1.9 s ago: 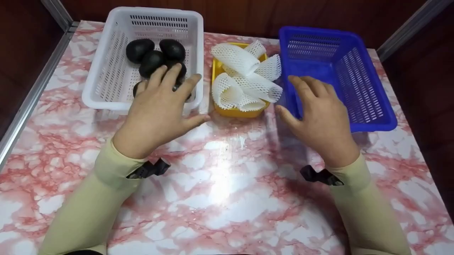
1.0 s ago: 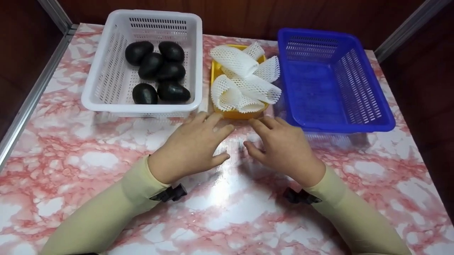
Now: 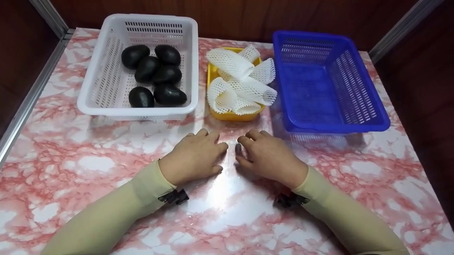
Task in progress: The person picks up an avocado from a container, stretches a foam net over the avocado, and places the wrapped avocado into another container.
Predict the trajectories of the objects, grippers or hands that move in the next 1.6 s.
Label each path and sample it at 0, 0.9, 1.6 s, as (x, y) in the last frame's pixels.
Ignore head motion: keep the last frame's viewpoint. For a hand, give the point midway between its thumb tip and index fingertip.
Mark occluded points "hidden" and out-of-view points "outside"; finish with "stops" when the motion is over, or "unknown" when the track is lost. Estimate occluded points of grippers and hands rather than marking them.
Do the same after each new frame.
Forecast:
left hand: (225, 156) (190, 69) (150, 37)

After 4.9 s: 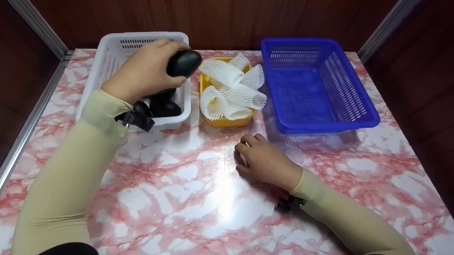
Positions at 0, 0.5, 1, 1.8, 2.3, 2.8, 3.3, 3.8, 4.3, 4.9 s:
dark avocado: (183, 64) (219, 94) (235, 123) (239, 146) (238, 151) (239, 153) (239, 154) (239, 153) (237, 151) (233, 152)
left hand: (191, 62) (226, 93) (242, 122) (248, 143) (244, 149) (244, 154) (244, 153) (244, 153) (247, 144) (238, 115)
right hand: (242, 160) (245, 158) (250, 157) (249, 148) (250, 150) (251, 151) (250, 150) (250, 150) (249, 149) (251, 152)

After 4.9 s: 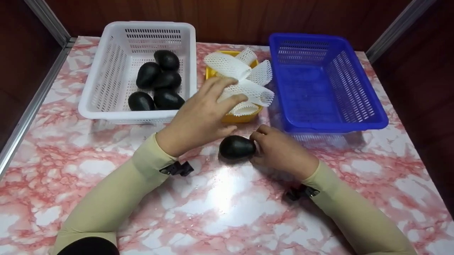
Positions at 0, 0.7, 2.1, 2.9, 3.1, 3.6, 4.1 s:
white foam net sleeve: (223, 96) (223, 101) (197, 134) (182, 158) (195, 156) (189, 161) (192, 151)
left hand: (245, 111) (230, 100) (197, 124) (181, 145) (198, 148) (196, 147) (205, 136)

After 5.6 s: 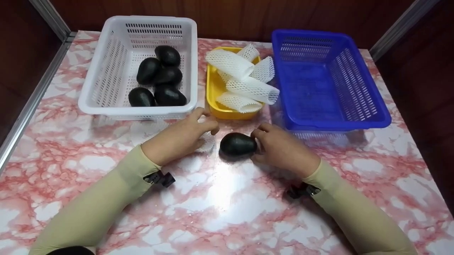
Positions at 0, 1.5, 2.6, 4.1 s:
dark avocado: (238, 145) (238, 145) (221, 139) (229, 142)
white foam net sleeve: (204, 138) (205, 140) (205, 139) (219, 142)
left hand: (214, 135) (212, 140) (212, 139) (230, 142)
right hand: (256, 147) (244, 143) (226, 138) (234, 140)

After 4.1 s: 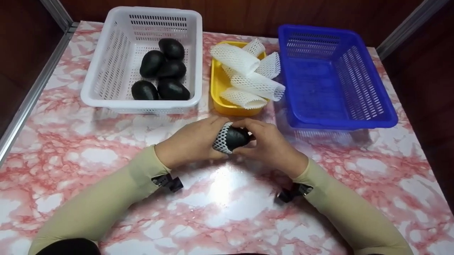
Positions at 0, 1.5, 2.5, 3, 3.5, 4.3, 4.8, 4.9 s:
dark avocado: (232, 138) (234, 133) (231, 137) (231, 138) (232, 134) (235, 142) (235, 147) (235, 146)
white foam net sleeve: (223, 138) (227, 134) (230, 137) (230, 138) (235, 134) (236, 142) (233, 148) (233, 147)
left hand: (234, 138) (233, 135) (232, 137) (233, 141) (236, 135) (242, 143) stops
right hand: (237, 137) (246, 130) (249, 130) (248, 130) (249, 130) (243, 139) (235, 149) (236, 150)

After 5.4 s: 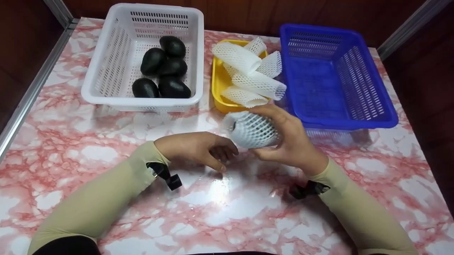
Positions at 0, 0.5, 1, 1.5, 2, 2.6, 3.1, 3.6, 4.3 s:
dark avocado: (255, 130) (269, 112) (269, 113) (268, 108) (265, 112) (243, 133) (252, 125) (302, 37) (308, 40)
white foam net sleeve: (253, 130) (269, 112) (269, 113) (268, 108) (263, 110) (241, 133) (249, 125) (299, 35) (306, 38)
right hand: (255, 128) (272, 100) (270, 101) (273, 97) (267, 110) (247, 137) (257, 124) (303, 38) (313, 39)

